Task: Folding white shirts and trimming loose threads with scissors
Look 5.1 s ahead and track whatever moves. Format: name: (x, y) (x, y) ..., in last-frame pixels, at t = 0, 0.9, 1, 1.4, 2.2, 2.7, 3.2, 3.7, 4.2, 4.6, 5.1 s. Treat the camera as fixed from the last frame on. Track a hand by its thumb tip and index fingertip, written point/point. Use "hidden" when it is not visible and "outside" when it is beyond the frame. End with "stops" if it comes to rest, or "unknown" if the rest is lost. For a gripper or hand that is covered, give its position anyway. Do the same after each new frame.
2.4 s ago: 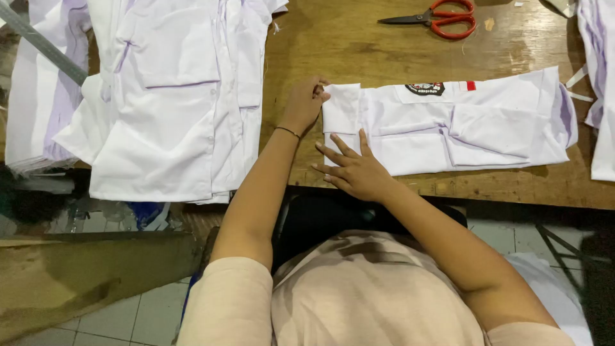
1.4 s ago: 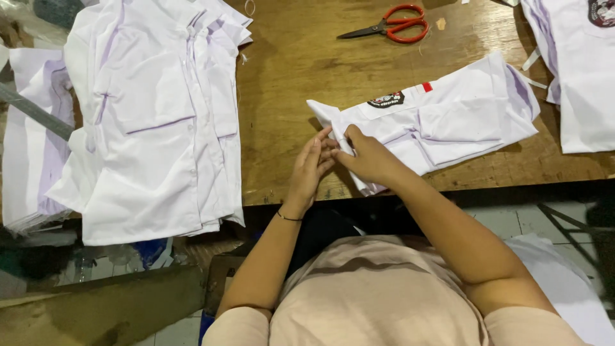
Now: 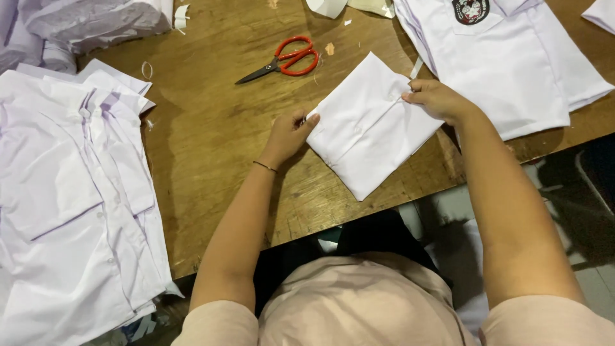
white collared shirt with badge and red flag patch: (373, 125) (360, 125) (361, 127) (360, 128) (273, 165) (261, 166) (272, 168) (276, 165) (273, 170) (277, 170) (273, 177)
left hand: (317, 118)/(313, 124) (360, 161)/(352, 138) (358, 166)/(352, 143) (324, 161)/(302, 153) (266, 221)/(254, 216) (248, 198)/(246, 185) (262, 168)/(245, 147) (256, 231)/(242, 217) (251, 230)/(240, 213) (253, 226)/(240, 217) (240, 225)/(227, 213)
right hand: (403, 97)/(400, 97) (381, 90)/(397, 73) (378, 95)/(394, 75) (381, 89)/(398, 70) (253, 126)/(249, 106) (255, 162)/(258, 136) (271, 165)/(270, 143) (337, 190)/(346, 184) (333, 199)/(336, 196) (339, 195)/(338, 200) (339, 179)/(347, 170)

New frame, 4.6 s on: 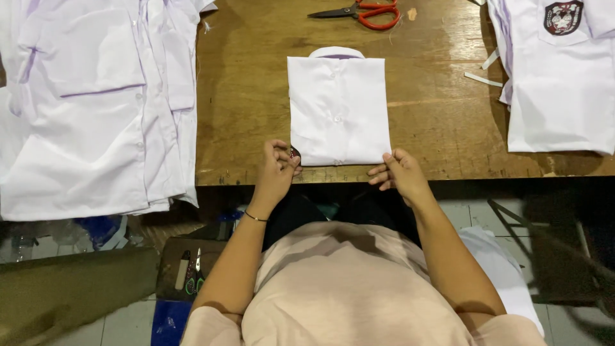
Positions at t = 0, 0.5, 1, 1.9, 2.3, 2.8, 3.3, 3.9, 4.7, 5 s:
left hand: (297, 157)/(285, 146) (289, 150)/(279, 135) (335, 113)/(317, 88) (338, 66)/(338, 61) (343, 65)/(340, 62) (329, 59)/(327, 58) (336, 65)/(335, 65) (340, 60)/(341, 59) (338, 87)/(324, 65) (310, 85)/(285, 64)
right hand: (386, 155)/(382, 160) (399, 136)/(407, 131) (341, 109)/(355, 87) (375, 72)/(378, 64) (379, 64)/(378, 61) (386, 65)/(386, 63) (352, 65)/(357, 63) (345, 64)/(345, 57) (342, 88)/(347, 68) (367, 88)/(385, 67)

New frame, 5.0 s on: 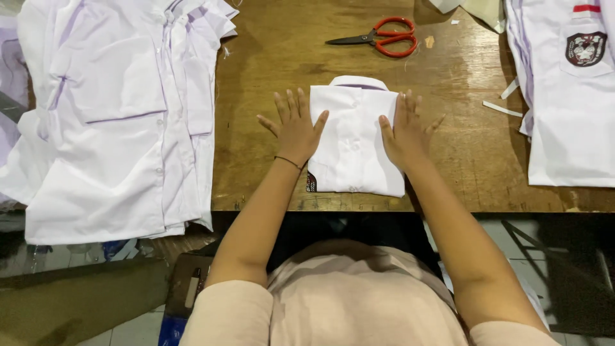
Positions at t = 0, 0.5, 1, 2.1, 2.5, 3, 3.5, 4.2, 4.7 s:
white collared shirt with badge and red flag patch: (355, 138) (356, 138) (355, 142) (361, 119) (352, 149) (356, 137) (355, 142) (349, 133) (351, 136)
left hand: (325, 112)/(300, 90) (319, 163)/(310, 138) (317, 165)/(306, 148) (335, 140)/(304, 110) (321, 147)/(291, 123) (317, 112)/(306, 85) (305, 105)/(312, 98) (313, 86)/(312, 85) (317, 93)/(317, 92)
right hand: (382, 116)/(401, 95) (366, 168)/(366, 144) (327, 193)/(324, 159) (396, 161)/(418, 148) (402, 143)/(408, 141) (393, 112)/(404, 98) (386, 96)/(387, 80) (306, 181)/(307, 171) (306, 177)/(306, 169)

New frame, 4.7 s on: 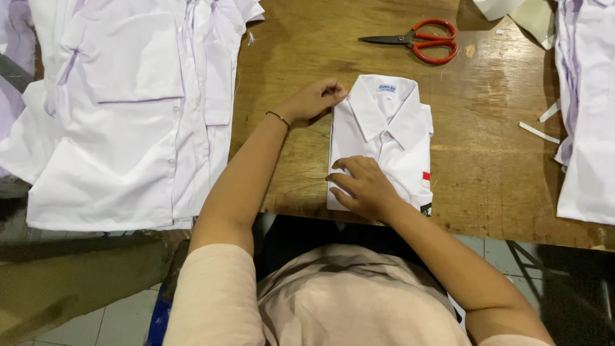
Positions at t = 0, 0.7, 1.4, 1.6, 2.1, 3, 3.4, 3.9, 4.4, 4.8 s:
left hand: (348, 96)/(346, 94) (353, 101)/(338, 99) (431, 99)/(423, 96) (429, 99)/(429, 91) (433, 104)/(424, 103) (435, 84)/(422, 86) (431, 76)/(426, 76) (352, 91)/(356, 87) (355, 106)/(354, 100) (356, 92)/(354, 91)
right hand: (329, 188)/(331, 179) (332, 190)/(332, 182) (433, 195)/(443, 194) (431, 197)/(436, 197) (426, 197)/(432, 197) (437, 105)/(431, 103) (440, 107)/(440, 93) (442, 105)/(442, 91) (445, 106)/(436, 84) (433, 116)/(427, 103)

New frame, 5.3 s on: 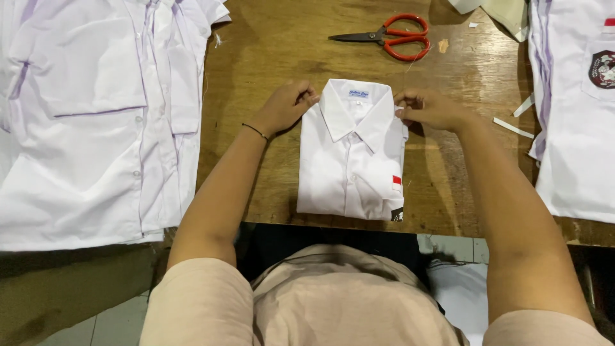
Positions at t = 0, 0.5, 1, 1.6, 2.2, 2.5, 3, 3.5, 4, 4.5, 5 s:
white collared shirt with badge and red flag patch: (353, 154) (353, 149) (355, 149) (354, 152) (357, 164) (356, 169) (355, 174) (355, 180) (356, 179) (358, 181) (359, 171)
left hand: (319, 99)/(315, 98) (390, 223)/(400, 210) (397, 215)/(401, 215) (406, 220)/(403, 212) (347, 174)/(330, 139) (336, 174)/(309, 140) (345, 199)/(336, 166) (343, 203)/(335, 172) (342, 201)/(335, 172) (344, 202)/(337, 173) (339, 191)/(334, 166)
right hand: (397, 115)/(392, 103) (399, 119)/(397, 97) (398, 113)/(397, 98) (398, 111)/(403, 89) (350, 169)/(374, 137) (358, 170)/(378, 140) (358, 201)/(368, 171) (359, 204)/(369, 176) (359, 205)/(369, 176) (361, 207)/(371, 179) (385, 188)/(398, 170)

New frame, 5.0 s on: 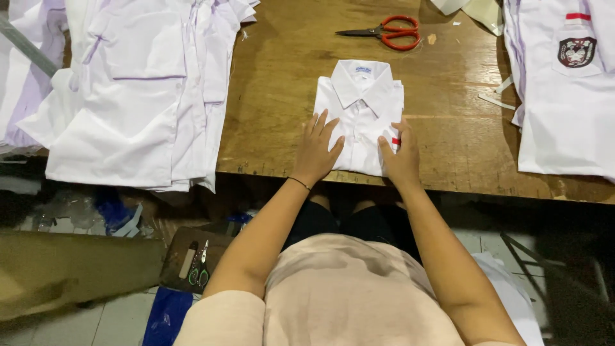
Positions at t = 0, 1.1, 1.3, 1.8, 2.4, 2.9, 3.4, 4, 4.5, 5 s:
white collared shirt with badge and red flag patch: (358, 120) (328, 71) (307, 30) (306, 32) (308, 20) (301, 9) stops
white short-sleeved button-up shirt: (133, 77) (133, 77) (133, 77) (133, 77) (133, 77) (133, 77) (133, 77) (133, 77) (133, 77) (148, 64)
left hand: (342, 139)/(338, 120) (284, 54)/(280, 34) (265, 16)/outside (272, 3)/outside (273, 6)/outside (276, 29)/(270, 9) (308, 114)/(315, 100) (249, 106)/(252, 99) (107, 50)/(92, 31) (104, 33)/(94, 24)
right hand: (382, 139)/(393, 124) (362, 64)/(372, 45) (335, 22)/(344, 1) (330, 2)/(340, 5) outside (327, 14)/outside (364, 58)/(367, 46) (259, 113)/(255, 109) (166, 44)/(166, 38) (170, 32)/(184, 29)

